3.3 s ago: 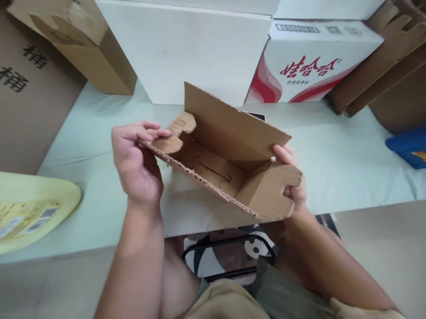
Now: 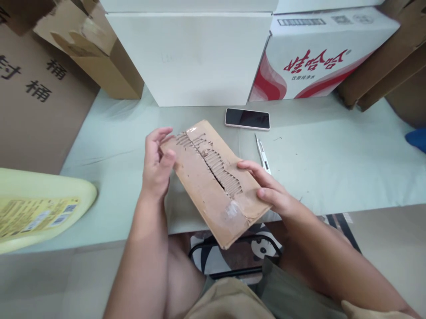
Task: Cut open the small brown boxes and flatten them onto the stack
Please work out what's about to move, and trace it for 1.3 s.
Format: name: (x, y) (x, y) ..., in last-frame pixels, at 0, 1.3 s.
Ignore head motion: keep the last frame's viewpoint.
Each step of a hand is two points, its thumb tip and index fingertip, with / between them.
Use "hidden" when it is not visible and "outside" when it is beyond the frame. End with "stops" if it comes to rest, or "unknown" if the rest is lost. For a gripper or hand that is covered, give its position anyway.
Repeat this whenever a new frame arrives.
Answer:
left hand: (172, 150)/(167, 131) (181, 154)/(195, 147)
right hand: (255, 192)/(235, 167) (258, 161)/(254, 155)

